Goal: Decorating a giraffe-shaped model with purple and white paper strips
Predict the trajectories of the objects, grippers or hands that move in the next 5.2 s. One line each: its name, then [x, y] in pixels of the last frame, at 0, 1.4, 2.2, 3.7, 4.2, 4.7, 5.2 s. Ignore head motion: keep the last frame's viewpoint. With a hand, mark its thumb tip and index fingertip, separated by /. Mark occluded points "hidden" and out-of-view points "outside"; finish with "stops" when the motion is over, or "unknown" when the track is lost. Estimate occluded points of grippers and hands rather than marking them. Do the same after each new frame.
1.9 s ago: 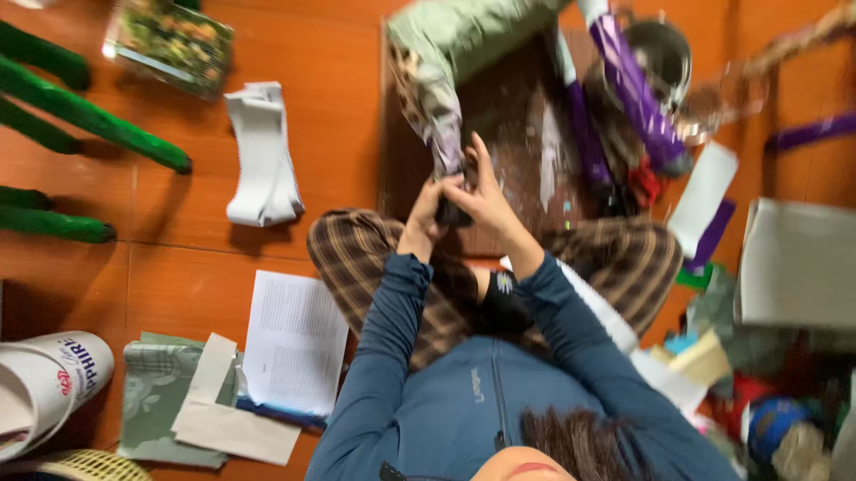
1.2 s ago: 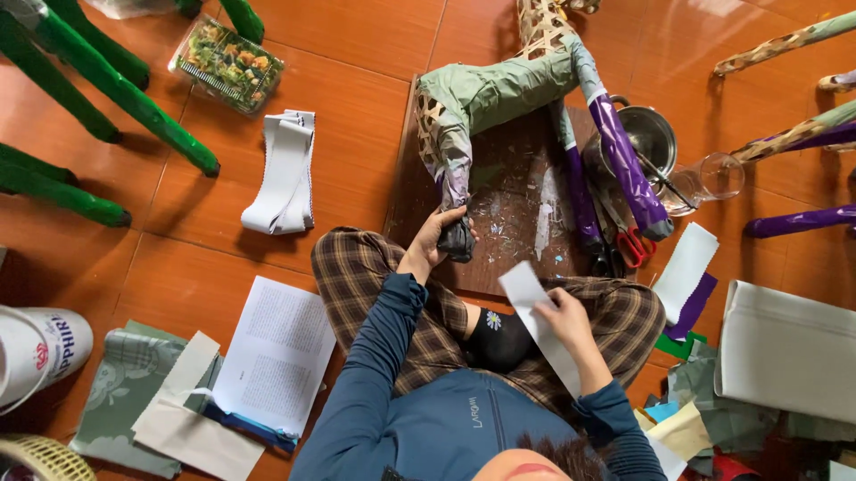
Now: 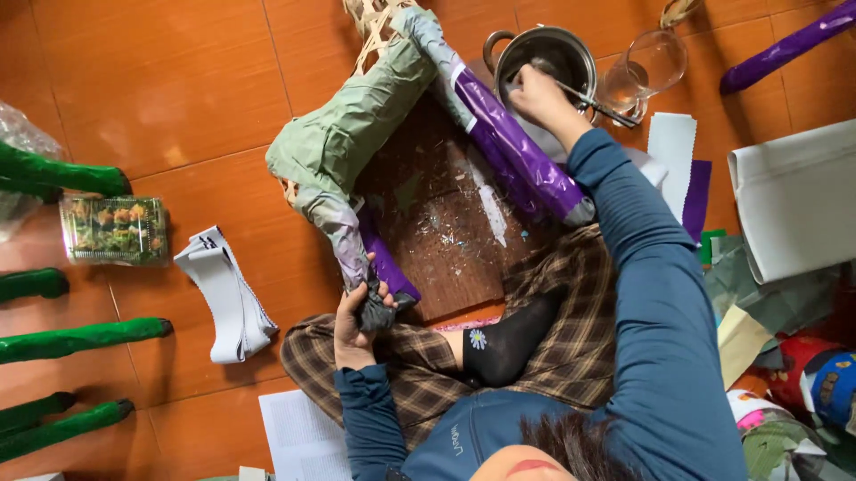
woven giraffe model with purple legs: [381, 120] [347, 212] [319, 247] [341, 236] [344, 239] [340, 242] [325, 236]
long purple and white paper strip: [639, 167] [423, 310] [387, 320] [434, 281] [431, 277] [396, 281] [269, 360]
left hand: [365, 286]/[370, 257] [355, 282]/[364, 268] [336, 317]/[337, 318] [396, 305]/[368, 282] [392, 303]/[369, 285] [354, 311]/[368, 288] [277, 326]/[234, 332]
right hand: [518, 92]/[520, 84] [367, 340]/[343, 334] [394, 334]/[398, 345] [404, 301]/[414, 288] [394, 322]/[377, 301] [357, 304]/[356, 272] [356, 314]/[369, 255]

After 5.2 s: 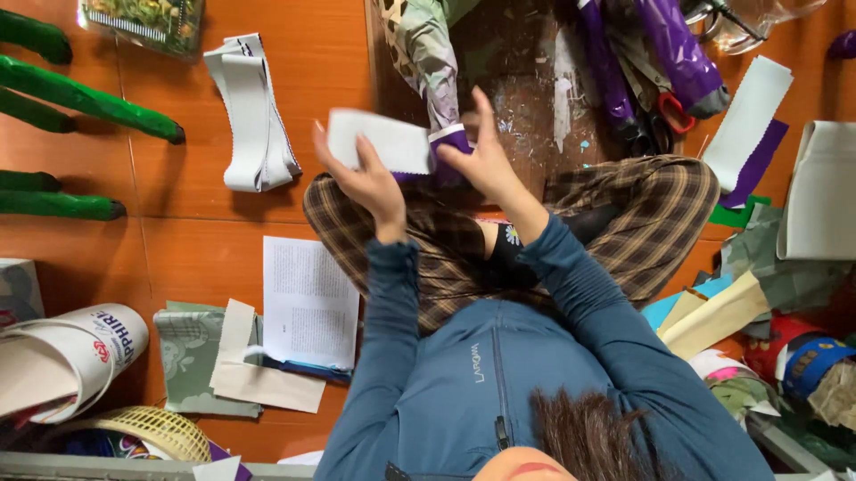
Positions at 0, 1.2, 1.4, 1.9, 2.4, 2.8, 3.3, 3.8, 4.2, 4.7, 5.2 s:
woven giraffe model with purple legs: [435, 47] [438, 36] [441, 39] [445, 45] [446, 44] [417, 57] [461, 13] outside outside [420, 43] [430, 43]
long purple and white paper strip: [388, 143] [546, 99] [526, 131] [531, 133] [396, 160] [502, 106] [486, 127] [470, 144] [431, 150] [461, 82] [478, 91]
left hand: [360, 139]/[317, 128] [475, 145]/[460, 134] [484, 142]/[467, 131] [445, 132]/[455, 114] [371, 160]/[321, 150] [524, 132]/[527, 75] [471, 160]/[450, 138] [481, 164]/[443, 137] [440, 157]/[380, 136] [473, 123]/[450, 93] [441, 129]/[434, 121]
right hand: [441, 154]/[476, 87] [615, 107]/[584, 142] [480, 153]/[478, 120] [428, 125]/[444, 96] [433, 153]/[444, 125] [468, 144]/[467, 129] [472, 143]/[485, 162] [416, 137]/[431, 104] [438, 106]/[435, 114] [450, 131]/[454, 132] [463, 108]/[468, 119]

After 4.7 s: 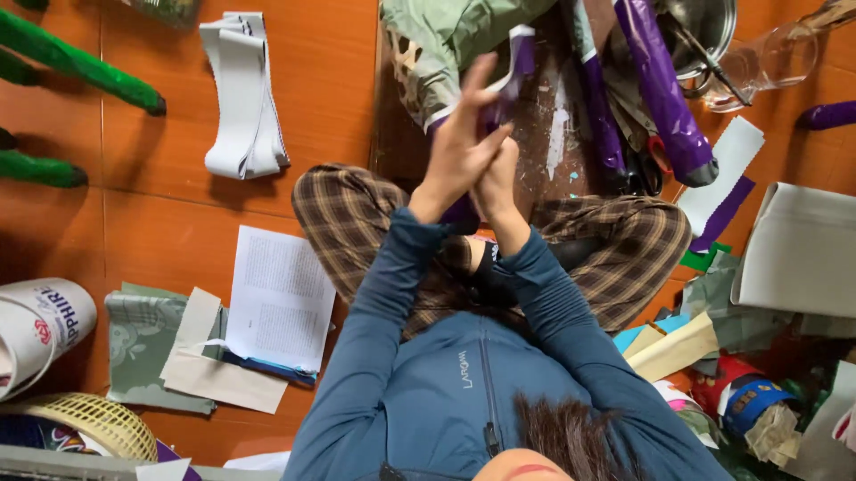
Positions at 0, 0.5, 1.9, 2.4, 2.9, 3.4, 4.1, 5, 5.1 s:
woven giraffe model with purple legs: [468, 40] [475, 44] [517, 13] outside [503, 5] [502, 12] [505, 16] outside outside
long purple and white paper strip: [506, 87] [512, 100] [461, 151] [452, 154] [450, 152] [450, 155] [455, 165] hidden hidden
left hand: [515, 128]/[503, 94] [470, 128]/[458, 120] [435, 116]/[416, 120] [407, 85]/[399, 73] [423, 113]/[374, 81] [424, 117]/[374, 86] [420, 101]/[402, 59] [357, 146]/[301, 55] [351, 129]/[296, 47]
right hand: [479, 132]/[480, 134] [497, 113]/[498, 125] [461, 70]/[479, 63] [450, 145]/[471, 119] [445, 148]/[457, 115] [445, 149]/[456, 120] [451, 152]/[458, 126] [497, 95]/[454, 37] [451, 95]/[440, 30]

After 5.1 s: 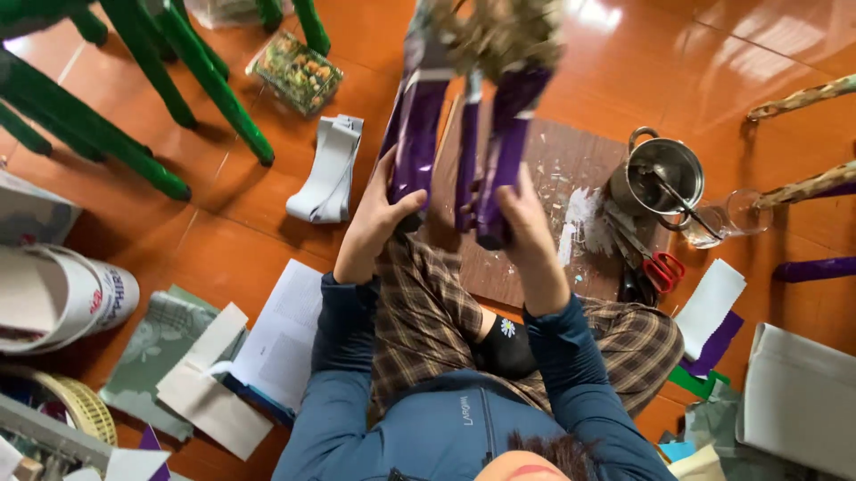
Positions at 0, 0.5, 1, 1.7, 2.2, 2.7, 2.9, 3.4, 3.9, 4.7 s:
woven giraffe model with purple legs: [475, 73] [448, 70] [462, 130] stops
white-backed purple paper strip: hidden hidden hidden hidden hidden hidden hidden hidden [321, 179] [475, 261]
left hand: [428, 193]/[400, 141] [408, 201]/[392, 163] [339, 196]/[348, 168] [515, 301]/[519, 298] [512, 302]/[515, 300] [326, 209]/[331, 219] [305, 228]/[295, 213] [302, 208]/[276, 198] [326, 206]/[322, 191] [491, 242]/[491, 246]
right hand: [503, 183]/[497, 148] [455, 199]/[483, 145] [496, 225]/[498, 201] [728, 368]/[731, 356] [712, 386]/[728, 398] [694, 312]/[697, 308] [695, 306]/[697, 310] [682, 306]/[682, 311] [686, 308]/[686, 306] [479, 288]/[479, 274]

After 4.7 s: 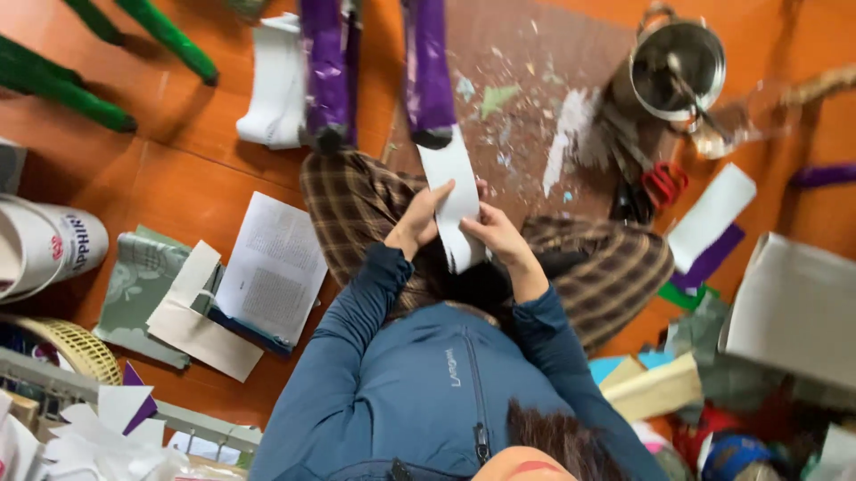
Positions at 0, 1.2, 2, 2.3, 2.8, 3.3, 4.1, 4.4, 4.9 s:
white-backed purple paper strip: [452, 194] [408, 164] [546, 197] [562, 206] [579, 240] [569, 232] [596, 203] [598, 208] [594, 199]
white-backed purple paper strip: hidden hidden [563, 214] [717, 332] [683, 375] stops
left hand: [466, 172]/[470, 175] [370, 133]/[395, 124] [493, 186]/[495, 177] [519, 190]/[521, 186] [536, 263]/[589, 240] [559, 227]/[605, 180] [605, 182]/[653, 164] [592, 186]/[640, 165] [593, 183]/[620, 165]
right hand: [458, 223]/[459, 207] [518, 208]/[500, 192] [635, 250]/[650, 237] [745, 388]/[752, 388] [681, 315]/[710, 297] [615, 206]/[615, 203] [661, 185]/[621, 162] [616, 181]/[610, 174] [611, 166]/[615, 175]

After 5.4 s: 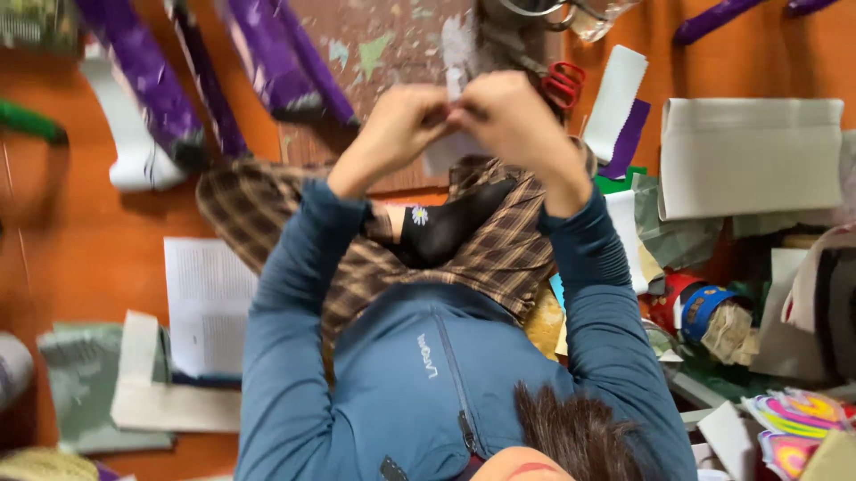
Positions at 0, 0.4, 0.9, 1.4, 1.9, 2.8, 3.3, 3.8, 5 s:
white-backed purple paper strip: [455, 144] [470, 142] [448, 181] [497, 137] [467, 92] [469, 61] [436, 73] [433, 72] [414, 72]
glue brush: hidden hidden outside outside outside outside outside [567, 6] [436, 109]
left hand: [458, 122]/[443, 122] [437, 159]/[440, 152] [433, 178]/[436, 168] [414, 182]/[408, 167] [427, 147]/[422, 129] [442, 148]/[441, 132] [422, 143]/[414, 133] [414, 138]/[409, 137] [419, 152]/[409, 140]
right hand: [454, 119]/[464, 114] [443, 142]/[442, 152] [484, 135]/[485, 140] [573, 77]/[577, 76] [417, 136]/[422, 135] outside outside [595, 11]/[596, 10] [458, 137]/[450, 107]

